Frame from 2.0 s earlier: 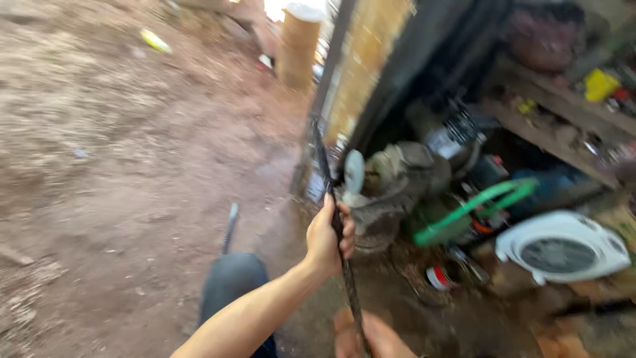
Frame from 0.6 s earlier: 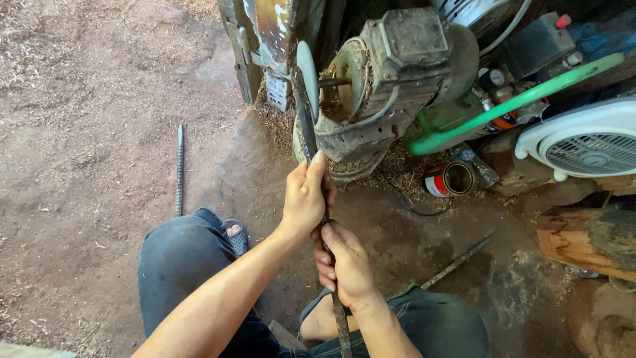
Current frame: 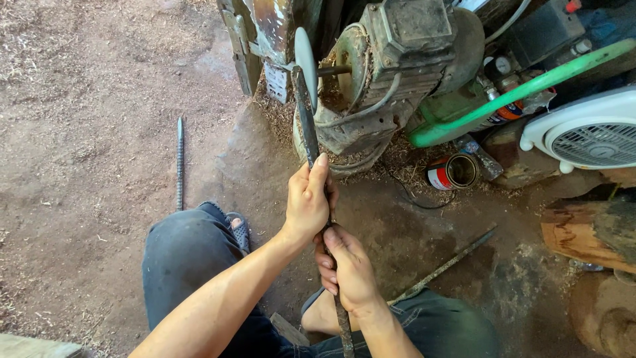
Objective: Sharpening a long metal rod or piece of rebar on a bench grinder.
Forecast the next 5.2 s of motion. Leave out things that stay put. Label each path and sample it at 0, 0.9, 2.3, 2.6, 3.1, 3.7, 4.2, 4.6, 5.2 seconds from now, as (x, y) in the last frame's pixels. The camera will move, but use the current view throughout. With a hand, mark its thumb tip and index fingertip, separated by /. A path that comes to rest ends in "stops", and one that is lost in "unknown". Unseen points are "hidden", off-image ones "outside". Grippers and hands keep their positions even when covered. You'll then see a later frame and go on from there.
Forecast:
long steel rod with flattened blade tip: (330, 246) (321, 217) (330, 249) (330, 253) (325, 231) (322, 210) (323, 219) (324, 222) (324, 224)
left hand: (321, 159)/(327, 180) (310, 124)/(315, 149) (323, 170)/(324, 188) (315, 172)/(327, 193) (307, 144)/(312, 157) (305, 128)/(310, 146) (308, 137)/(313, 154) (309, 142)/(314, 159) (309, 145)/(314, 162)
right hand: (330, 230)/(317, 243) (319, 199)/(309, 214) (326, 238)/(318, 252) (322, 247)/(319, 250) (328, 208)/(310, 225) (319, 196)/(310, 211) (320, 204)/(312, 218) (322, 208)/(313, 222) (322, 211)/(313, 225)

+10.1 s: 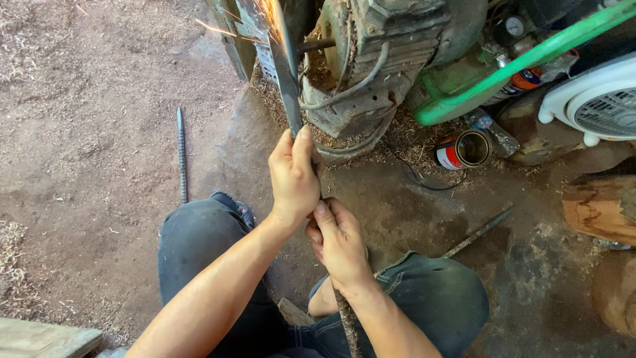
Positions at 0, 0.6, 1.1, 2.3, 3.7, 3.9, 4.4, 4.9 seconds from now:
long steel rod with flattened blade tip: (323, 214) (328, 220) (298, 223) (266, 181) (329, 194) (328, 196) (321, 192) (317, 188)
left hand: (304, 131)/(312, 146) (308, 138)/(315, 153) (273, 143)/(287, 158) (218, 86)/(251, 106) (314, 99)/(325, 119) (313, 104)/(325, 121) (305, 100)/(318, 118) (300, 92)/(312, 113)
right hand: (320, 203)/(312, 218) (324, 208)/(315, 222) (292, 160)/(279, 156) (241, 111)/(225, 111) (323, 120)/(307, 110) (321, 118)/(305, 106) (314, 119)/(298, 109) (311, 113)/(294, 104)

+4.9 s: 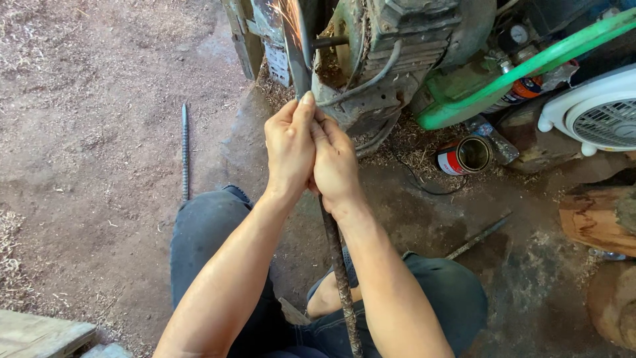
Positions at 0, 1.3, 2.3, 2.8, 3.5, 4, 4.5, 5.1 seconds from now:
long steel rod with flattened blade tip: (321, 194) (333, 241) (293, 270) (295, 260) (306, 213) (316, 219) (320, 222) (317, 202)
left hand: (308, 97)/(318, 119) (314, 151)/(331, 172) (259, 205)/(296, 201) (286, 200)/(306, 194) (308, 143)/(320, 152) (320, 150)/(334, 157) (323, 153)/(338, 160) (323, 134)/(336, 141)
right hand: (318, 119)/(301, 108) (332, 178)/(312, 169) (275, 244)/(283, 221) (283, 219)/(277, 203) (297, 162)/(289, 156) (313, 166)/(309, 143) (317, 170)/(315, 145) (316, 150)/(314, 124)

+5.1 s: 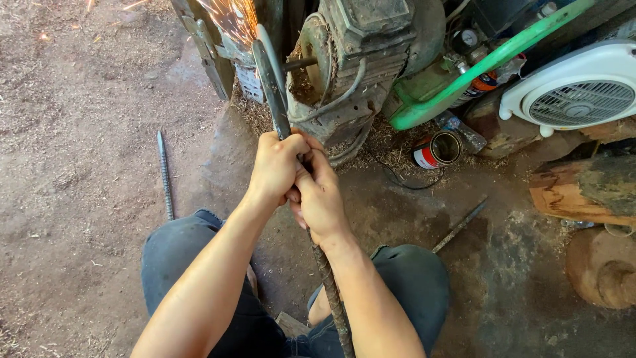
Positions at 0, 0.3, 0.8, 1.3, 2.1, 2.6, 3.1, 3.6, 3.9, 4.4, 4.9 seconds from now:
long steel rod with flattened blade tip: (303, 211) (310, 214) (314, 224) (310, 217) (312, 281) (291, 281) (304, 263) (309, 234) (310, 231) stops
left hand: (302, 143)/(316, 148) (310, 143)/(325, 149) (309, 154)/(324, 160) (306, 148)/(322, 153) (306, 221)/(326, 219) (284, 223)/(307, 217) (304, 208)/(324, 204) (307, 175)/(322, 174) (304, 168)/(320, 170) stops
right hand: (297, 159)/(292, 134) (305, 163)/(301, 138) (305, 175)/(300, 155) (299, 167)/(293, 148) (305, 242)/(292, 228) (282, 243)/(270, 238) (298, 226)/(285, 219) (300, 190)/(292, 178) (296, 180)/(292, 167) stops

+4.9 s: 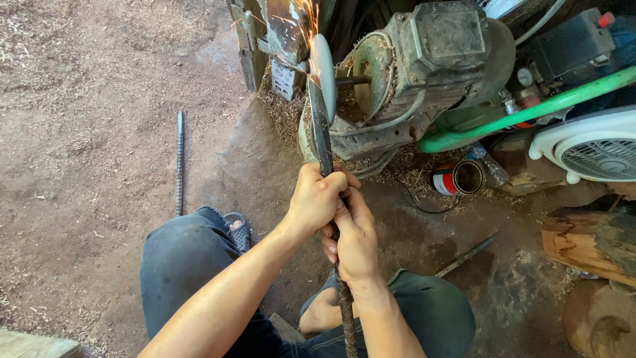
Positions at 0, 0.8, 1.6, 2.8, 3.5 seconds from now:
long steel rod with flattened blade tip: (337, 245) (335, 247) (335, 252) hidden (57, 236)

